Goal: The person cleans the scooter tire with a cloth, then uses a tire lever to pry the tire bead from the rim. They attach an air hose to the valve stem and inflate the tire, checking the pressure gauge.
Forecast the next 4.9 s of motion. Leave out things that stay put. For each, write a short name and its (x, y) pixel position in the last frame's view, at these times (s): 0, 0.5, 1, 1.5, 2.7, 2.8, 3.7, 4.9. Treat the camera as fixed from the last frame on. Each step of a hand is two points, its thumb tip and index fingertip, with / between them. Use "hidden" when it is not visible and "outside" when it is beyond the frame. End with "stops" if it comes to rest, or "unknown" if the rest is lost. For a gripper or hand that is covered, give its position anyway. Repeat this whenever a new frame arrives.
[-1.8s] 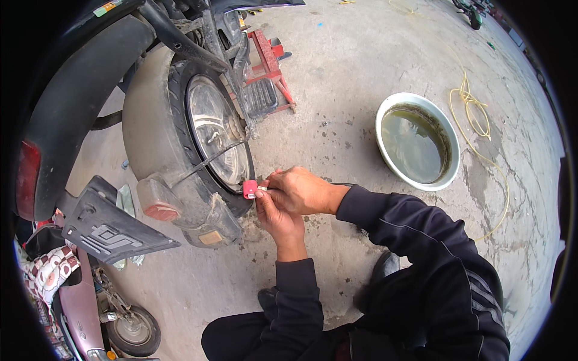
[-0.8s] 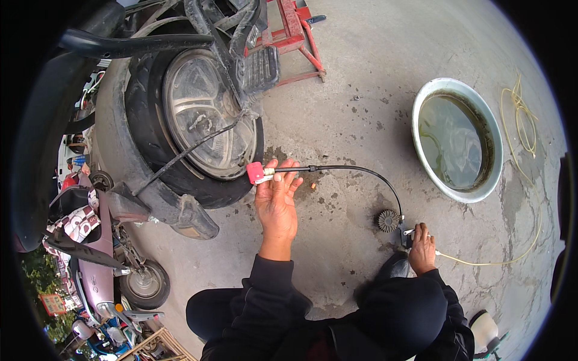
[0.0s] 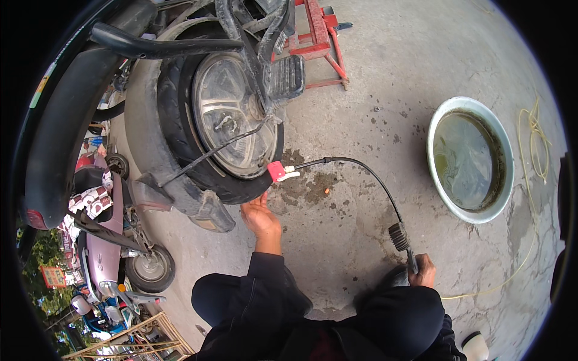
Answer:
tire inflator with pressure gauge, black hose and red chuck: (398, 236) (407, 243) (398, 245) (394, 246) (393, 248) (392, 249) (396, 246) (378, 240)
left hand: (244, 194)/(248, 182) (218, 191)/(216, 168) (211, 190)/(205, 171) (207, 191)/(203, 171) (209, 188)/(207, 166) (211, 188)/(209, 166) (205, 190)/(204, 168) (203, 188)/(201, 167)
right hand: (411, 264)/(417, 260) (418, 269)/(424, 269) (412, 270)/(418, 269) (409, 270)/(416, 270) (409, 272)/(416, 269) (409, 272)/(415, 269) (411, 266)/(418, 267) (403, 263)/(408, 253)

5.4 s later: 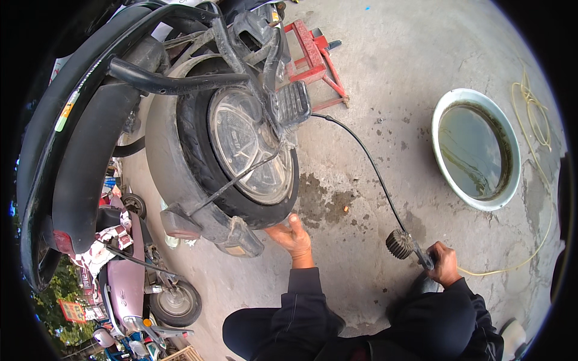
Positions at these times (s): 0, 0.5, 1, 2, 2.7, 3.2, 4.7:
tire inflator with pressure gauge, black hose and red chuck: (400, 244) (400, 250) (411, 254) (399, 266) (399, 264) (393, 264) (393, 252)
scooter wheel with black tire and silver hub: (246, 147) (243, 146) (243, 146) (241, 146) (240, 147) (240, 141) (229, 150)
left hand: (290, 215)/(259, 203) (245, 237)/(246, 216) (229, 230)/(220, 208) (227, 229)/(217, 206) (221, 207)/(218, 186) (216, 204)/(217, 187) (213, 215)/(214, 200)
right hand: (428, 264)/(430, 254) (428, 269)/(431, 260) (435, 272)/(440, 266) (428, 278)/(429, 270) (429, 276)/(432, 268) (426, 277)/(429, 269) (414, 273)/(420, 270)

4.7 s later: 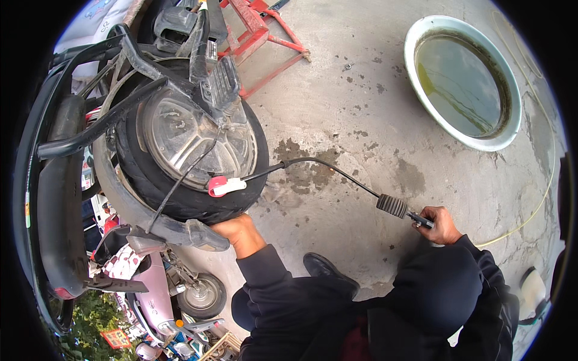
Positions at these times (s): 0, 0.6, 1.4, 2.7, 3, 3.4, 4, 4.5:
tire inflator with pressure gauge, black hose and red chuck: (392, 206) (401, 175) (403, 164) (403, 169) (396, 170) (390, 163) (397, 160) (398, 159)
left hand: (195, 211)/(195, 195) (187, 219)/(187, 203) (198, 218)/(199, 202) (211, 226)/(208, 213) (213, 226)/(211, 212) (216, 223)/(213, 206) (211, 222)/(200, 209) (194, 234)/(197, 208)
right hand: (419, 227)/(425, 223) (416, 212)/(422, 218) (416, 203)/(423, 208) (415, 203)/(428, 198) (411, 207)/(415, 206) (412, 195)/(407, 200) (412, 191)/(417, 201) (412, 192)/(415, 200)

